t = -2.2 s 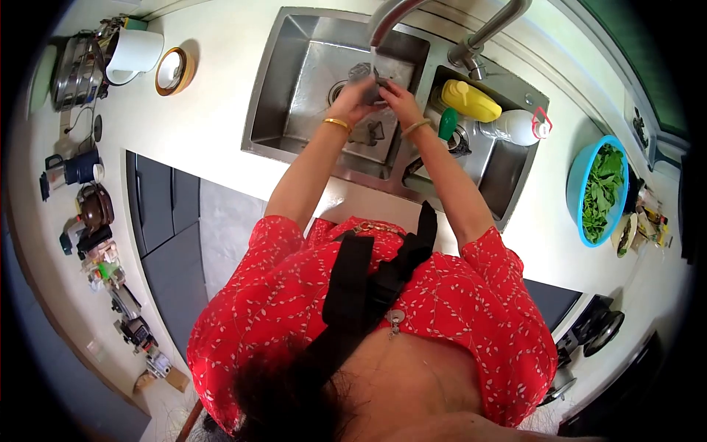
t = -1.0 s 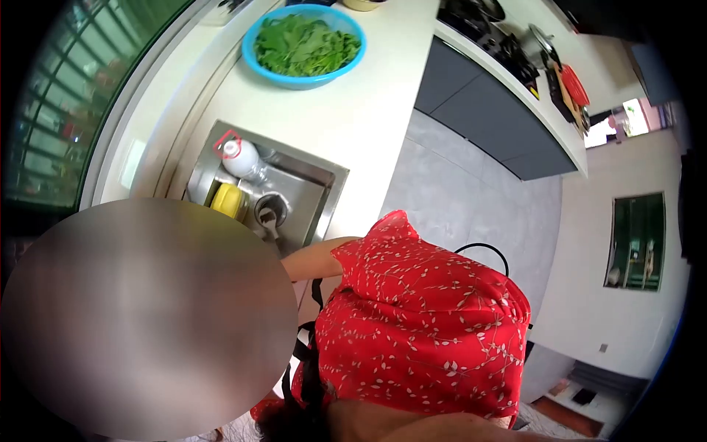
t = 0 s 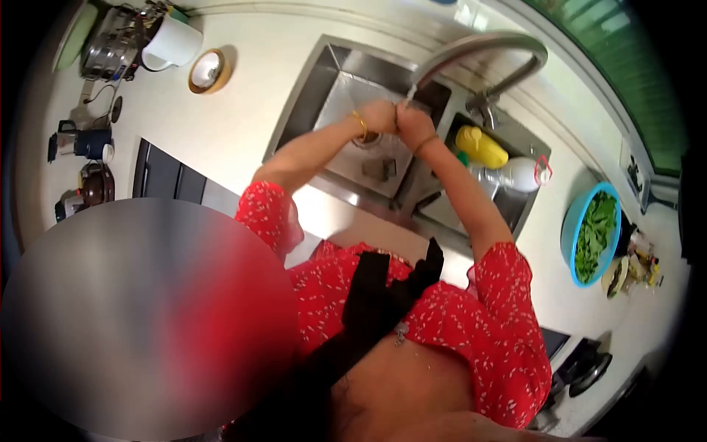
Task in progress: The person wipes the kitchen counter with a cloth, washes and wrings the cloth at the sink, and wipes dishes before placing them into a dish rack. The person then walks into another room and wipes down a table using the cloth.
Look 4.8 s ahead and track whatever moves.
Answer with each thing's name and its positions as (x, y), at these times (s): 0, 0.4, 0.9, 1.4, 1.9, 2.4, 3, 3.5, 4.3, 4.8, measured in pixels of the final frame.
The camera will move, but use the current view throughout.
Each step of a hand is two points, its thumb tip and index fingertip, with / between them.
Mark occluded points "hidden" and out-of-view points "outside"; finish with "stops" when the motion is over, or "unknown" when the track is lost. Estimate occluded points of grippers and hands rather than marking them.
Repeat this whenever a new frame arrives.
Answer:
grey dishcloth: (398, 110) (395, 123) (413, 119) (446, 111) (389, 132) (401, 126) (420, 140) (401, 131) (385, 133) (399, 126)
left hand: (395, 134)/(387, 122) (388, 132)/(387, 125) (415, 125)/(404, 113) (391, 122)/(391, 123) (377, 129)/(378, 131) (402, 108)/(396, 108) (428, 126)/(431, 121) (394, 119)/(389, 110) (393, 107)/(391, 116) (405, 106)/(408, 112)
right hand: (398, 123)/(401, 111) (386, 138)/(391, 132) (420, 114)/(423, 110) (432, 130)/(435, 125) (399, 132)/(398, 137) (402, 129)/(401, 122) (431, 136)/(434, 129) (416, 124)/(417, 121) (388, 127)/(386, 119) (412, 116)/(408, 115)

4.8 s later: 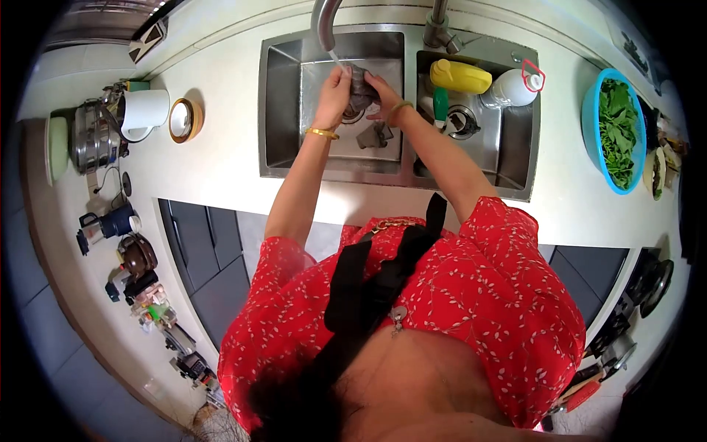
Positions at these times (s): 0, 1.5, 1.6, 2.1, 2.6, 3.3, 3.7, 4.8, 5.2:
grey dishcloth: (358, 91) (358, 82) (346, 81) (339, 94) (342, 104) (369, 96) (379, 73) (319, 76) (313, 89)
metal faucet lever: (464, 43) (464, 43) (464, 43) (464, 43) (464, 43) (464, 43) (464, 43) (455, 40) (440, 41)
left hand: (349, 70)/(357, 73) (350, 63)/(352, 54) (324, 67)/(330, 58) (338, 82)/(355, 85) (329, 95)/(348, 102) (373, 104)/(362, 96) (364, 77)/(370, 65) (320, 65)/(327, 65) (322, 85)/(326, 85)
right hand: (367, 75)/(367, 76) (359, 106)/(361, 98) (357, 101)/(359, 93) (348, 98)/(345, 85) (333, 85)/(321, 90) (371, 71)/(365, 77) (408, 71)/(408, 70) (466, 35)/(470, 40) (434, 34)/(441, 24)

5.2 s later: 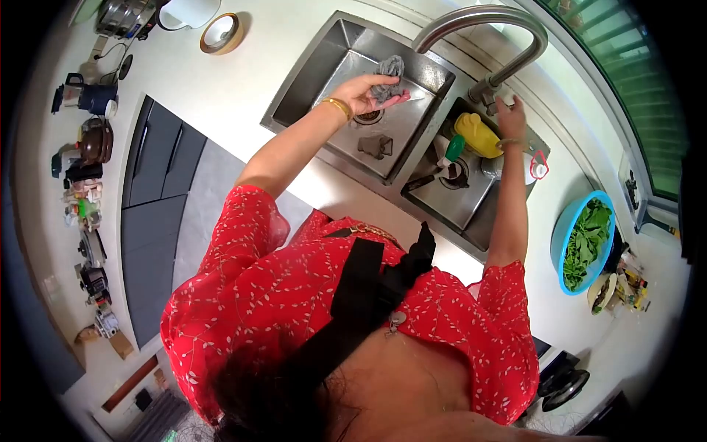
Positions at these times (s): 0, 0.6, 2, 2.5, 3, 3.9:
grey dishcloth: (387, 80) (383, 108) (384, 136) (360, 136) (334, 146) (279, 157)
left hand: (397, 81)/(398, 84) (387, 125)/(379, 121) (369, 133)/(364, 141) (344, 137)/(343, 129) (306, 139)/(310, 131) (281, 148)/(286, 141)
right hand: (494, 98)/(502, 95) (387, 105)/(377, 90) (396, 142)/(397, 118) (397, 126)/(388, 120) (375, 148)/(368, 148) (291, 137)/(299, 131)

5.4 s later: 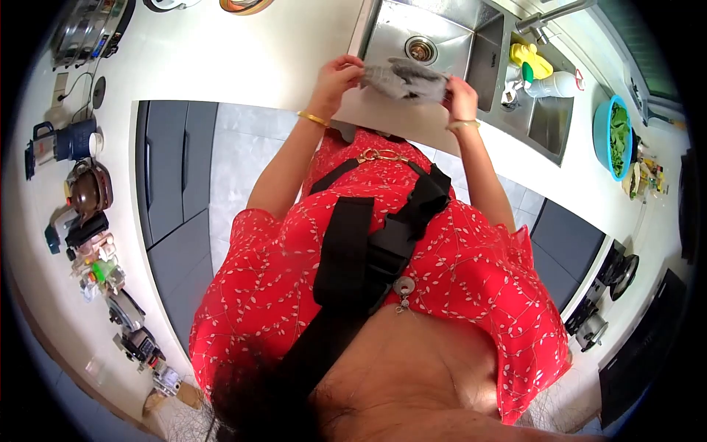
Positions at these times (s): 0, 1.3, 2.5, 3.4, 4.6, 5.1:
grey dishcloth: (404, 82) outside (280, 85) (268, 22) (176, 72) (176, 68)
metal spoon: (247, 7) (247, 7) (247, 7) (249, 22) (177, 58) (128, 56)
left hand: (362, 72)/(363, 68) (320, 49)/(322, 52) (230, 92)/(236, 91) (237, 13)/(229, 24) (167, 66)/(168, 69) (119, 64)/(122, 68)
right hand: (448, 81)/(444, 81) outside (273, 111)/(271, 94) (249, 47)/(250, 29) (174, 56)/(180, 59) (177, 49)/(189, 55)

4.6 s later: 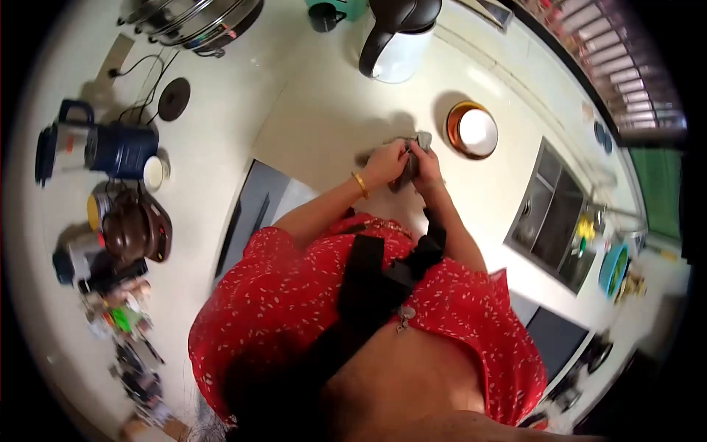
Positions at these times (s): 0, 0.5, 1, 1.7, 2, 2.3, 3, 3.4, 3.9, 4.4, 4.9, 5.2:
grey dishcloth: (404, 161) (388, 144) (397, 170) (465, 178) (442, 162) (450, 172) (492, 217) (504, 208) (506, 166) (443, 180) (364, 198) (292, 137)
stack of white bowls: (476, 131) (476, 131) (476, 131) (476, 131) (440, 108) (445, 110) (564, 190) (510, 182) (463, 156) (412, 162) (305, 196) (302, 261)
metal spoon: (407, 140) (319, 74) hidden hidden hidden hidden hidden hidden hidden hidden hidden hidden
dark pull-out dish drawer: (252, 210) (252, 210) (252, 210) (252, 210) (252, 210) (252, 210) (252, 210) (252, 210) (252, 210) (252, 210) (252, 210) (272, 152)
left hand: (408, 153)/(401, 153) (303, 79)/(304, 90) (326, 2)/(331, 8) (350, 70)/(354, 74) (433, 108)/(423, 100) (434, 106)/(431, 99) (569, 204)/(570, 219) (516, 183)/(515, 170) (466, 167)/(464, 151) (402, 188)/(390, 171) (289, 247)/(275, 240) (289, 289)/(283, 286)
right hand: (416, 143)/(407, 143) (410, 126)/(411, 139) (420, 165)/(418, 170) (489, 175)/(482, 173) (464, 155)/(455, 153) (474, 168)/(464, 165) (510, 224)/(503, 212) (537, 213)/(528, 197) (502, 190)/(498, 171) (438, 167)/(413, 160) (338, 176)/(327, 167) (300, 134)/(285, 123)

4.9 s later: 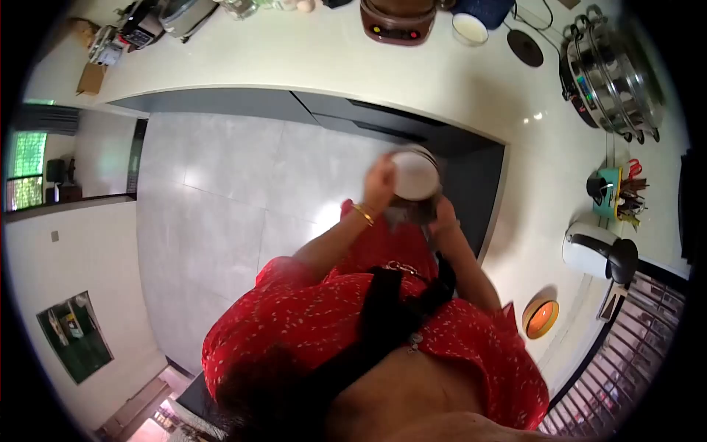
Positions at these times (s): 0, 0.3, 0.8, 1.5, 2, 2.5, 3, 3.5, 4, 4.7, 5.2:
grey dishcloth: (415, 213) (405, 154) (394, 153) (364, 187) (429, 219) (418, 222) (406, 215) (362, 189) (355, 177) (397, 187) (442, 223)
stack of white bowls: (413, 175) (334, 186) (317, 197) (314, 186) (337, 148) (340, 157) (334, 164) (341, 157) (351, 163) (347, 163) (355, 162)
dark pull-out dish drawer: (387, 117) (365, 132) (385, 145) (378, 178) (369, 195) stops
left hand: (376, 176)/(378, 164) (318, 189)/(313, 184) (310, 203)/(301, 201) (308, 193)/(300, 190) (327, 150)/(323, 145) (329, 155)/(322, 147) (322, 170)/(317, 163) (331, 164)/(331, 164) (340, 160)/(340, 151) (346, 160)/(339, 158) (351, 156)/(341, 148)
right hand: (428, 191)/(423, 183) (410, 158)/(412, 146) (414, 141)/(411, 139) (376, 176)/(367, 182) (448, 206)/(438, 213) (435, 204)/(429, 222) (411, 201)/(416, 210) (351, 157)/(363, 173) (356, 176)/(361, 182) (397, 178)/(399, 178) (447, 227)/(445, 218)

